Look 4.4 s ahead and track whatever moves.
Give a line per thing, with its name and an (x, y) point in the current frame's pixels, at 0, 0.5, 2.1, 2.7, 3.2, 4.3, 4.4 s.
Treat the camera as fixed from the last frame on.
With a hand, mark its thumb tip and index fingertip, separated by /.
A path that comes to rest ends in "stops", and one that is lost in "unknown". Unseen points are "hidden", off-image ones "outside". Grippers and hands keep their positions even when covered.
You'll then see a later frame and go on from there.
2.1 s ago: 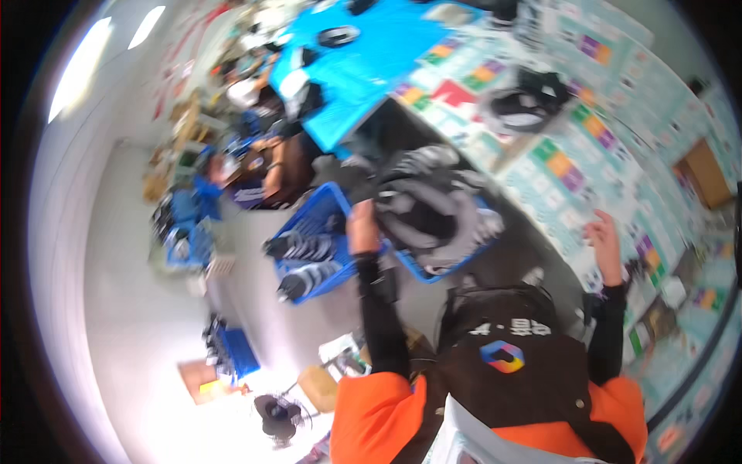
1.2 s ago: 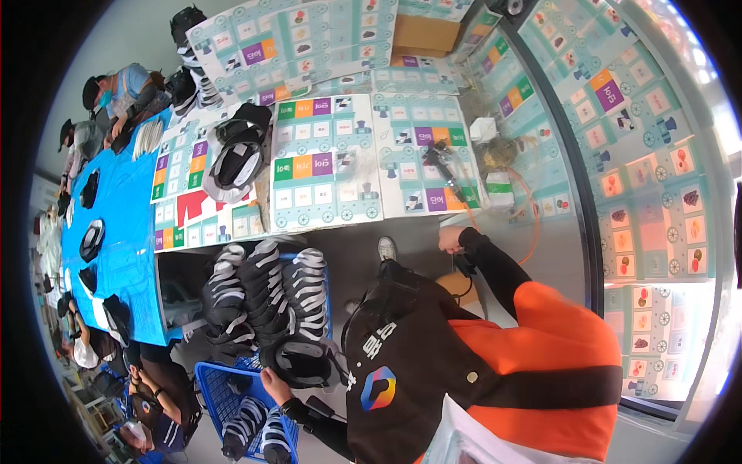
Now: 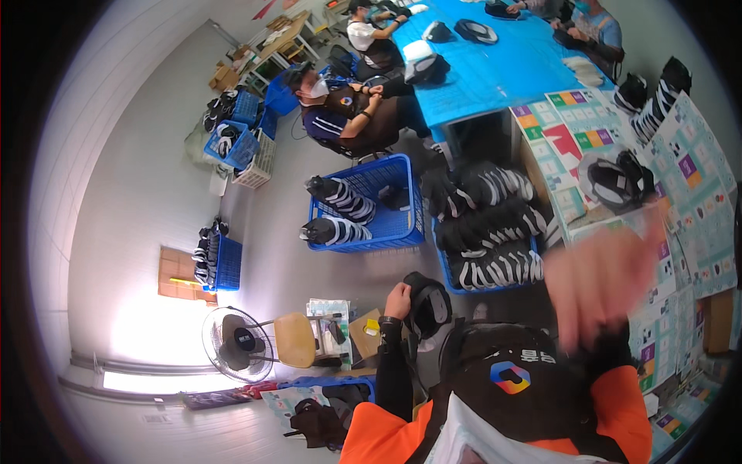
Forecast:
black and gray cap: (428, 306) (424, 323) (539, 276) (453, 282) (463, 272) (580, 273) (589, 279)
left hand: (403, 290)/(402, 292) (392, 308)/(392, 309) (501, 275)/(495, 260) (436, 266)/(429, 262) (449, 258)/(449, 249) (572, 256)/(564, 252) (583, 262)/(575, 259)
right hand: (634, 196)/(588, 264) (485, 318)/(452, 304) (569, 285)/(575, 270) (558, 339)/(576, 314) (582, 255)/(588, 206) (619, 339)/(621, 336) (616, 345)/(620, 342)

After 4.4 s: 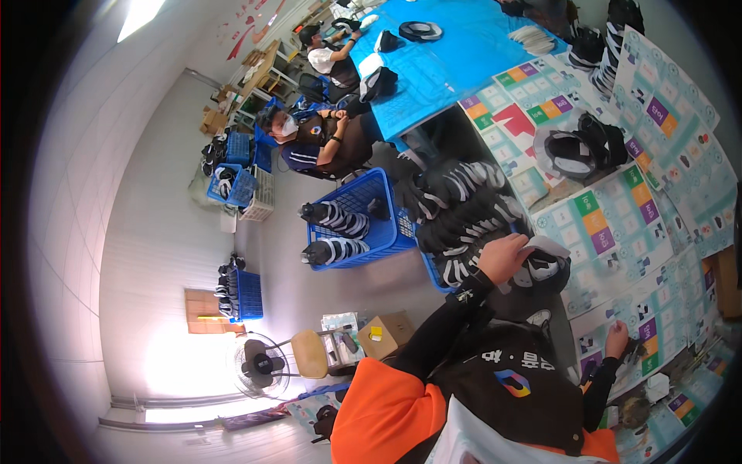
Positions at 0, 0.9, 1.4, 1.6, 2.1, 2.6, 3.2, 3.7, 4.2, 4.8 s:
black and gray cap: (541, 267) (546, 280) (501, 285) (472, 282) (403, 266) (481, 273) (503, 273) (441, 301) (418, 295) (409, 328)
left hand: (532, 250)/(523, 247) (532, 259)/(530, 255) (485, 265)/(478, 259) (456, 256)/(450, 249) (385, 250)/(380, 248) (460, 261)/(457, 259) (490, 264)/(482, 264) (425, 281)/(419, 281) (406, 277)/(405, 273) (398, 315)/(407, 312)
right hand: (614, 326)/(619, 323) (616, 369)/(635, 383) (582, 378)/(572, 373) (629, 400)/(627, 355) (611, 323)/(597, 317) (631, 328)/(641, 325) (555, 367)/(554, 369) (545, 379)/(548, 378) (558, 342)/(557, 340) (424, 319)/(390, 305)

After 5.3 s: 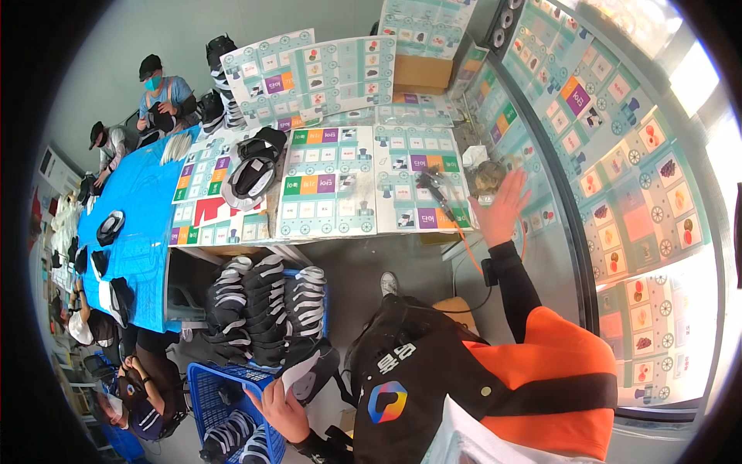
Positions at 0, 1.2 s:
black and gray cap: (310, 371) (292, 384)
left hand: (286, 390)/(280, 382) (267, 390)/(263, 389)
right hand: (469, 198)/(504, 170) (378, 228)/(350, 231)

